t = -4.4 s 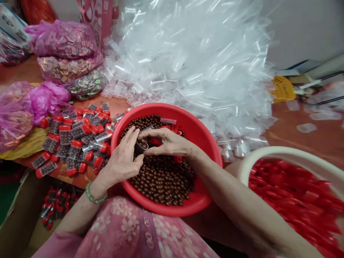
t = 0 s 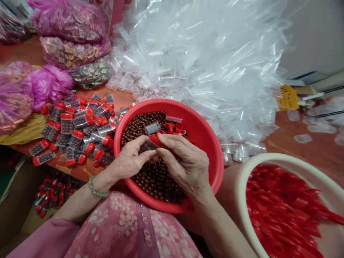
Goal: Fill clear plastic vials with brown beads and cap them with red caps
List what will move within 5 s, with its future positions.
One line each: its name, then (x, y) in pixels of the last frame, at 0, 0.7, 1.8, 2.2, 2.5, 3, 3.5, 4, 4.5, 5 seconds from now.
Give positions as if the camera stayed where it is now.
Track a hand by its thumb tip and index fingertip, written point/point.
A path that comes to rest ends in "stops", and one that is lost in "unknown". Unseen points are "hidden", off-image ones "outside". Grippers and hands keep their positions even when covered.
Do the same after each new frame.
clear plastic vial: (153, 128) (153, 128) (153, 128) (153, 128) (153, 128) (153, 128) (152, 126) (150, 118) (150, 130) (150, 147)
left hand: (160, 153)/(159, 148) (156, 153)/(156, 155) (162, 149)/(165, 149) (166, 151)/(168, 147) (154, 143)/(155, 137) (106, 122)/(105, 116) (117, 126)/(117, 116) (136, 142)/(140, 136) (134, 149)/(144, 141) (148, 149)/(153, 140)
right hand: (157, 149)/(153, 140) (158, 151)/(150, 147) (143, 155)/(148, 130) (144, 158)/(145, 136) (143, 159)/(150, 126) (172, 118)/(169, 115) (149, 129)/(151, 123) (150, 120)/(148, 113) (143, 140)/(147, 140) (147, 142)/(150, 144)

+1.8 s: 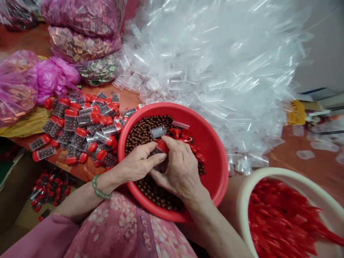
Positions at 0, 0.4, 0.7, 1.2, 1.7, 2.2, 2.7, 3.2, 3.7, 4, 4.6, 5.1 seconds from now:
clear plastic vial: (158, 132) (158, 132) (158, 132) (158, 132) (157, 129) (157, 121) (157, 134) (156, 152) (157, 148) (157, 145) (163, 153) (164, 157)
left hand: (170, 156)/(173, 156) (175, 159)/(176, 154) (163, 150)/(164, 143) (111, 122)/(110, 115) (123, 127)/(123, 117) (142, 145)/(146, 139) (139, 153)/(150, 145) (154, 153)/(159, 145) (163, 154)/(164, 147) (167, 155)/(164, 147) (172, 164)/(170, 155) (171, 167)/(170, 159)
right hand: (149, 160)/(158, 134) (149, 162)/(154, 141) (149, 164)/(160, 131) (179, 122)/(176, 119) (154, 132)/(157, 126) (156, 123)/(154, 115) (148, 143)/(152, 144) (153, 146)/(156, 148) (173, 138)/(168, 135) (169, 138)/(159, 137) (169, 166)/(160, 162) (178, 163)/(171, 160)

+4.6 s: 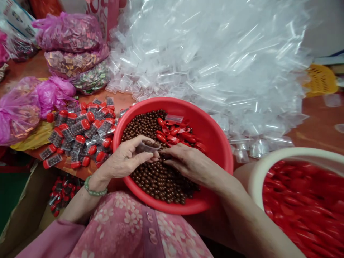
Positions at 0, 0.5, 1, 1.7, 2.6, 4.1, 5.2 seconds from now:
clear plastic vial: (148, 147) (151, 151) (149, 155) (153, 150) (151, 161) (152, 153) (147, 153)
red plastic cap: hidden hidden hidden (191, 169) (179, 151) (157, 142) (150, 144)
left hand: (157, 156)/(157, 149) (159, 160)/(160, 153) (158, 163)/(162, 159) (159, 158)/(162, 152) (168, 172)/(161, 159) (166, 162)/(164, 157) (162, 156)/(161, 156)
right hand: (165, 160)/(158, 158) (172, 156)/(166, 154) (152, 164)/(162, 160) (196, 168)/(186, 169) (180, 140)/(186, 138) (155, 147)/(155, 141) (143, 161)/(145, 136)

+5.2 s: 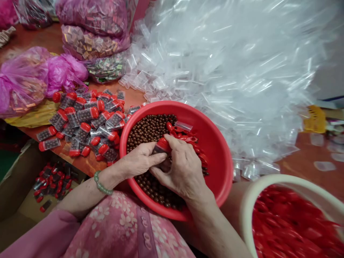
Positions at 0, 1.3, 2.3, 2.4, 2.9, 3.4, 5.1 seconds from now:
clear plastic vial: (160, 152) (155, 159) hidden hidden hidden hidden hidden
red plastic cap: (163, 144) (158, 151) hidden hidden hidden hidden hidden
left hand: (177, 158)/(172, 157) (155, 142)/(159, 157) (118, 112)/(114, 106) (121, 112)/(119, 107) (151, 137)/(152, 138) (153, 140)/(152, 132) (183, 122)/(186, 124)
right hand: (150, 160)/(161, 135) (145, 164)/(153, 142) (177, 140)/(174, 135) (180, 137)/(176, 134) (169, 120)/(167, 120) (256, 151)/(245, 146) (231, 134)/(228, 137)

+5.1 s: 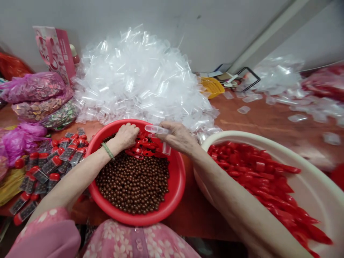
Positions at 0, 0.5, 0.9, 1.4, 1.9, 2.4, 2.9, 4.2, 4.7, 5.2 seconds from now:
clear plastic vial: hidden (116, 126) (131, 133) (129, 136) (128, 139) (120, 141) (114, 145) (116, 159) (113, 156) (113, 160)
bunch of clear plastic vials: (159, 133) (124, 136) (138, 140) (147, 141) (133, 141) stops
clear plastic vial: hidden hidden hidden hidden hidden hidden (139, 129) (132, 135) stops
left hand: (134, 136)/(137, 136) (123, 126)/(121, 130) (137, 128)/(133, 132) (151, 145)/(149, 145) (134, 144)/(131, 148) (129, 144)/(126, 143) (118, 141)/(122, 142) (121, 167)/(122, 155) (120, 164)/(119, 152) (102, 154)/(105, 145)
right hand: (156, 135)/(157, 137) (126, 140)/(122, 132) (146, 138)/(139, 136) (154, 139)/(151, 141) (158, 121)/(156, 117) (157, 124)/(159, 124) (147, 134)/(148, 132) (139, 155)/(141, 157) (115, 164)/(110, 153) (126, 152)/(126, 157)

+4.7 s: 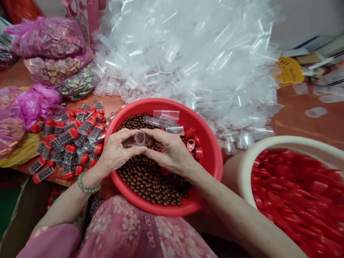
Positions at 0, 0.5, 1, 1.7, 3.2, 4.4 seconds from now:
clear plastic vial: (139, 138) (137, 142) (135, 146) (141, 146) (138, 148) (136, 153)
red plastic cap: hidden hidden (164, 168) (164, 168) (163, 152) (165, 145)
left hand: (148, 149)/(147, 134) (127, 133)/(129, 123) (126, 128)/(131, 124) (147, 153)/(150, 132) (154, 161)/(149, 138) (150, 157)/(150, 148)
right hand: (141, 148)/(136, 133) (149, 136)/(146, 140) (137, 155)/(126, 144) (142, 157)/(135, 154) (171, 133)/(168, 130) (165, 142)/(165, 134)

